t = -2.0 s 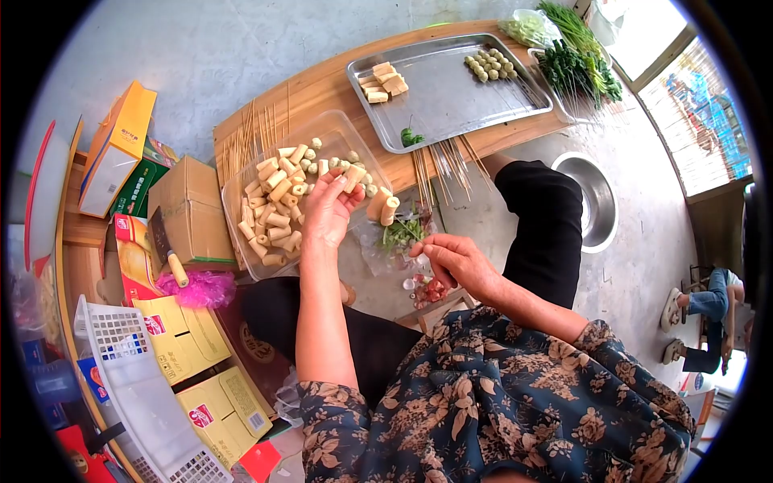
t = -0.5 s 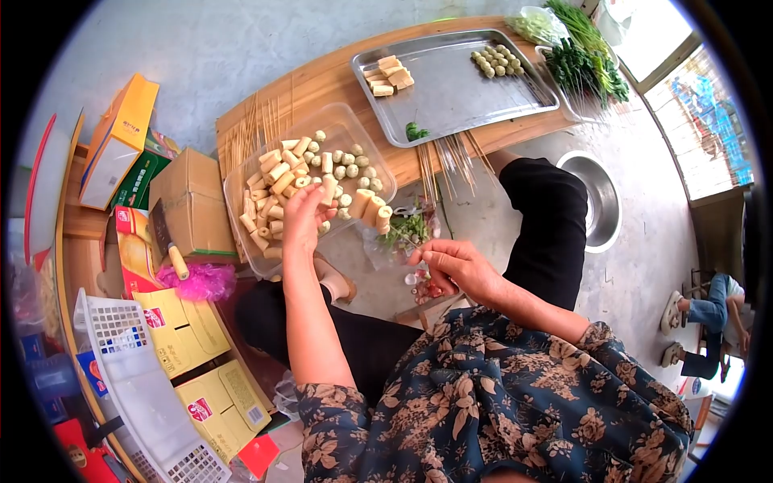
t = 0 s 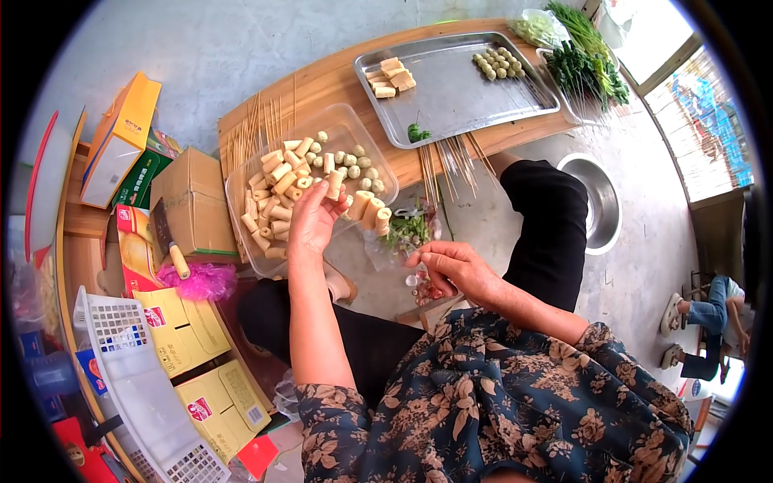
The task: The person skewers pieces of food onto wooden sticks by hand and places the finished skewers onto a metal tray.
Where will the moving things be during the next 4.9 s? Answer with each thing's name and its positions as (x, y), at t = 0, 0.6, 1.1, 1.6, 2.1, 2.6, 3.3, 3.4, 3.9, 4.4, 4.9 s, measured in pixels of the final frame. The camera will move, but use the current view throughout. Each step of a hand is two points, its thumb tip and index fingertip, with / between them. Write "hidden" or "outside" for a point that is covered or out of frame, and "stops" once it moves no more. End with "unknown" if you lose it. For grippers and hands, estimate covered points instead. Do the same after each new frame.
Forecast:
pale tube-shaped food roll: (360, 204) (361, 202) (362, 191) stops
pale tube-shaped food roll: (335, 185) (339, 183) (353, 180) stops
left hand: (324, 182)/(332, 180) (328, 182)/(335, 179) (354, 185)/(356, 174) stops
right hand: (426, 256)/(412, 267) (427, 253)/(412, 264) (424, 242)/(409, 253) (421, 244)/(410, 251) (487, 318)/(418, 321) (458, 403)/(393, 401) (451, 428)/(392, 425) (450, 430)/(392, 428) (450, 432)/(397, 433) (451, 432)/(401, 436) (491, 400)/(437, 413)

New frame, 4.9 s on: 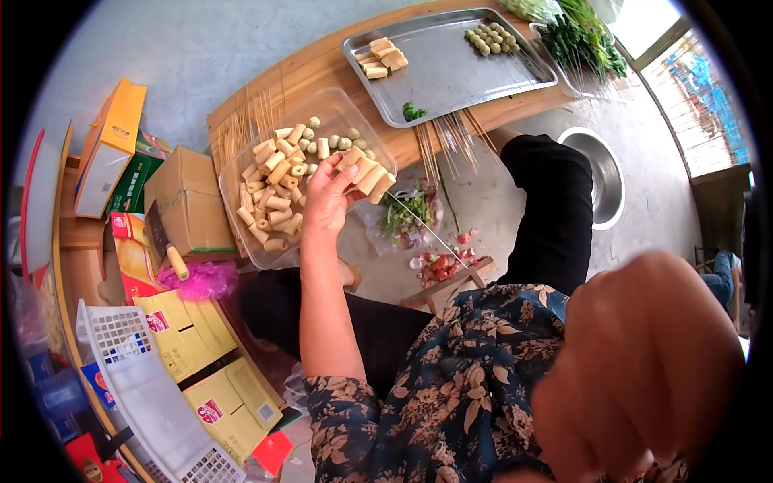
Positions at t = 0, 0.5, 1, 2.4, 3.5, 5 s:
thin skewer with food rolls: (382, 188) (369, 180) (376, 104) (397, 61) stops
pale tube-shaped food roll: (361, 170) (344, 166) (353, 86) hidden hidden hidden
pale tube-shaped food roll: (349, 159) (332, 159) (342, 79) hidden hidden hidden
thin skewer with food rolls: hidden hidden hidden (459, 146) (445, 225) (383, 150)
left hand: (353, 165)/(351, 152) (338, 165)/(332, 153) (316, 157)/(320, 150) (354, 154)/(355, 148) (381, 157)/(389, 157) (304, 176)/(301, 163)
right hand: (529, 405)/(464, 423) (442, 227)/(437, 216) (442, 146)/(430, 156) (475, 176)/(474, 182) (492, 286)/(493, 296) (398, 144)/(394, 155)

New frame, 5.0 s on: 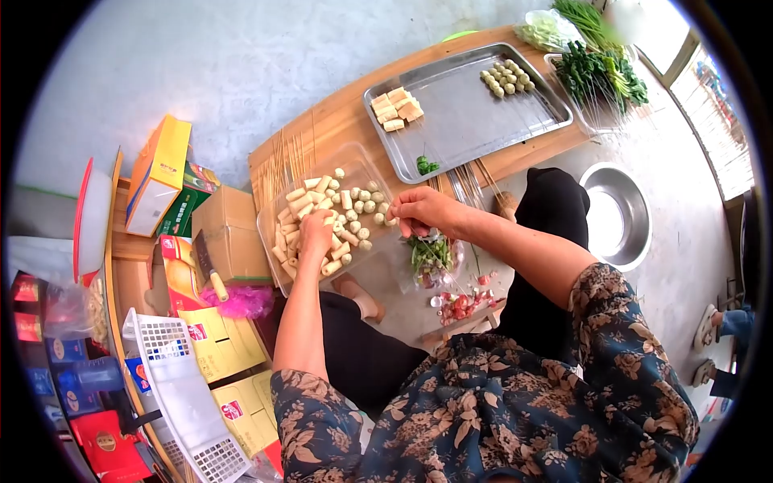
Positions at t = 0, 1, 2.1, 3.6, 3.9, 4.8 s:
thin skewer with food rolls: (382, 215) (365, 210) (373, 212) (389, 202) (389, 206) (378, 223)
pale tube-shaped food roll: (326, 219) (335, 195) (343, 197) (379, 195) (380, 200) (371, 219)
pale tube-shaped food roll: hidden hidden hidden hidden (326, 216) (340, 200)
left hand: (328, 225)/(325, 213) (324, 193)/(333, 188) (333, 195)/(342, 191) (345, 244)/(341, 236) (348, 229)/(347, 221) (330, 198)/(335, 195)
right hand: (394, 210)/(392, 220) (378, 218)/(371, 224) (384, 223)/(377, 228) (390, 205)/(386, 216) (390, 210)/(386, 221) (382, 230)/(379, 239)

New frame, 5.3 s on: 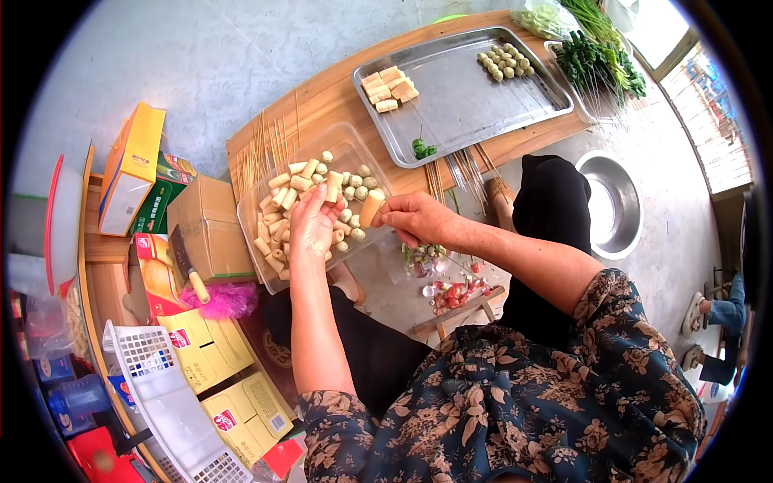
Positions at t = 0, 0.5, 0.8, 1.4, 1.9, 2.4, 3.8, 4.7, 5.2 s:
thin skewer with food rolls: (379, 213) (380, 209) (380, 204) (387, 199) (381, 216) (380, 215) (372, 207) (383, 203) (385, 206)
pale tube-shaped food roll: (371, 209) (370, 204) (371, 198) (378, 192) (371, 212) (371, 210) (358, 198) (374, 196) (377, 200)
pale tube-shaped food roll: (333, 187) (350, 189) (358, 189) (365, 184) (358, 206) (358, 203) (344, 191) (361, 186) (363, 192)
pale tube-shaped food roll: hidden hidden hidden hidden (328, 186) (332, 185) (334, 182) (350, 179) (351, 184)
left hand: (322, 186)/(327, 181) (338, 187)/(346, 183) (344, 190)/(351, 188) (333, 227)/(333, 225) (321, 188)/(318, 184) (325, 189)/(323, 183) (330, 187)/(326, 181) (345, 225)/(338, 222) (346, 223)/(341, 221)
right hand: (384, 221)/(378, 229) (383, 215)/(382, 227) (384, 208)/(384, 222) (392, 205)/(388, 218) (385, 224)/(385, 235) (384, 222)/(382, 234) (385, 218)/(380, 227) stops

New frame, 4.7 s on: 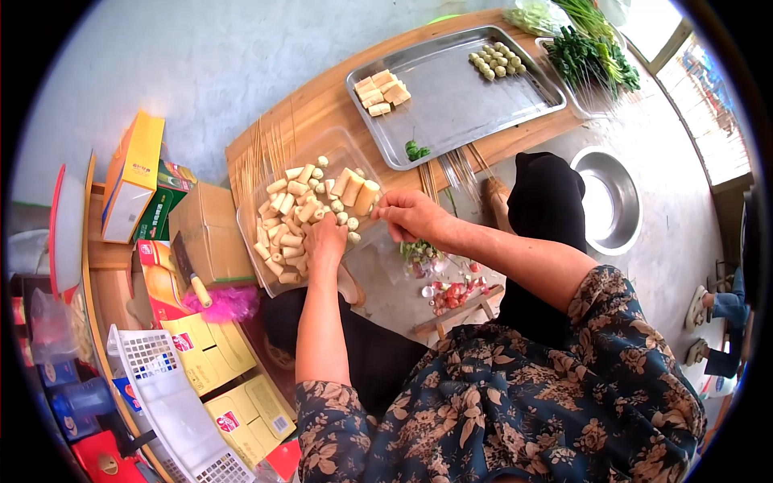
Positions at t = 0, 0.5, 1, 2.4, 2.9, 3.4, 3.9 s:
thin skewer with food rolls: (374, 205) (377, 208) (377, 216) hidden (377, 220) (373, 214) (380, 177)
pale tube-shaped food roll: (366, 198) (369, 202) (367, 211) hidden (368, 215) (365, 208) (371, 172)
pale tube-shaped food roll: (353, 190) (356, 194) (354, 206) hidden (353, 210) (350, 203) (360, 162)
pale tube-shaped food roll: (342, 182) (344, 187) (342, 200) hidden (341, 204) (337, 197) (349, 155)
pale tube-shaped food roll: hidden hidden (321, 196) (321, 196) (327, 194) (331, 191) (338, 150)
left hand: (341, 228)/(334, 225) (342, 226)/(337, 224) (316, 198)/(314, 192) (310, 194)/(313, 186) (319, 195)/(316, 185) (322, 191)/(318, 178) (311, 185)/(312, 175)

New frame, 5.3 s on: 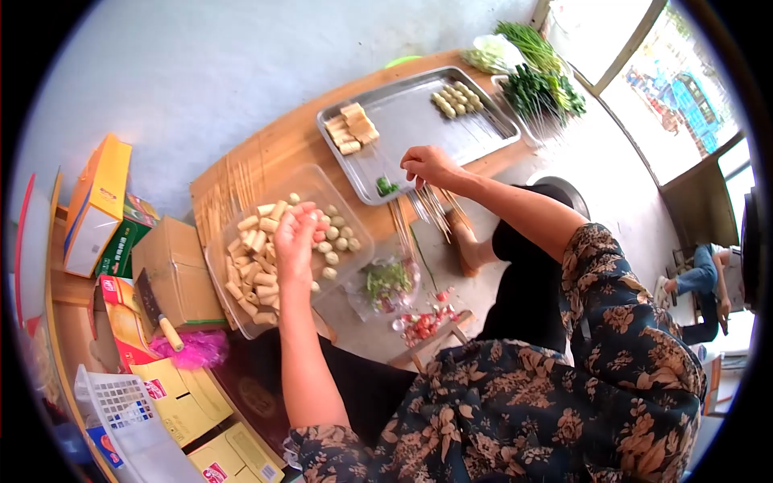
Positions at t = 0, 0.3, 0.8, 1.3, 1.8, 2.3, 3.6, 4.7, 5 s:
thin bare skewer: hidden hidden (417, 202) (424, 211) (410, 293) (370, 277) (372, 249) (363, 262) (363, 263)
left hand: (312, 214)/(313, 206) (319, 216)/(319, 208) (323, 215)/(322, 209) (325, 217)/(324, 211) (334, 221)/(334, 215) (335, 223)/(343, 223) (310, 243)/(308, 238) (291, 228)/(297, 226) (293, 228)/(298, 225)
right hand: (408, 166)/(406, 169) (434, 207)/(436, 210) (425, 217)/(429, 215) (434, 237)/(437, 242) (422, 332)/(428, 337) (416, 347)/(422, 351) (383, 264)/(379, 275) (382, 271)/(377, 282) (381, 270)/(376, 282)

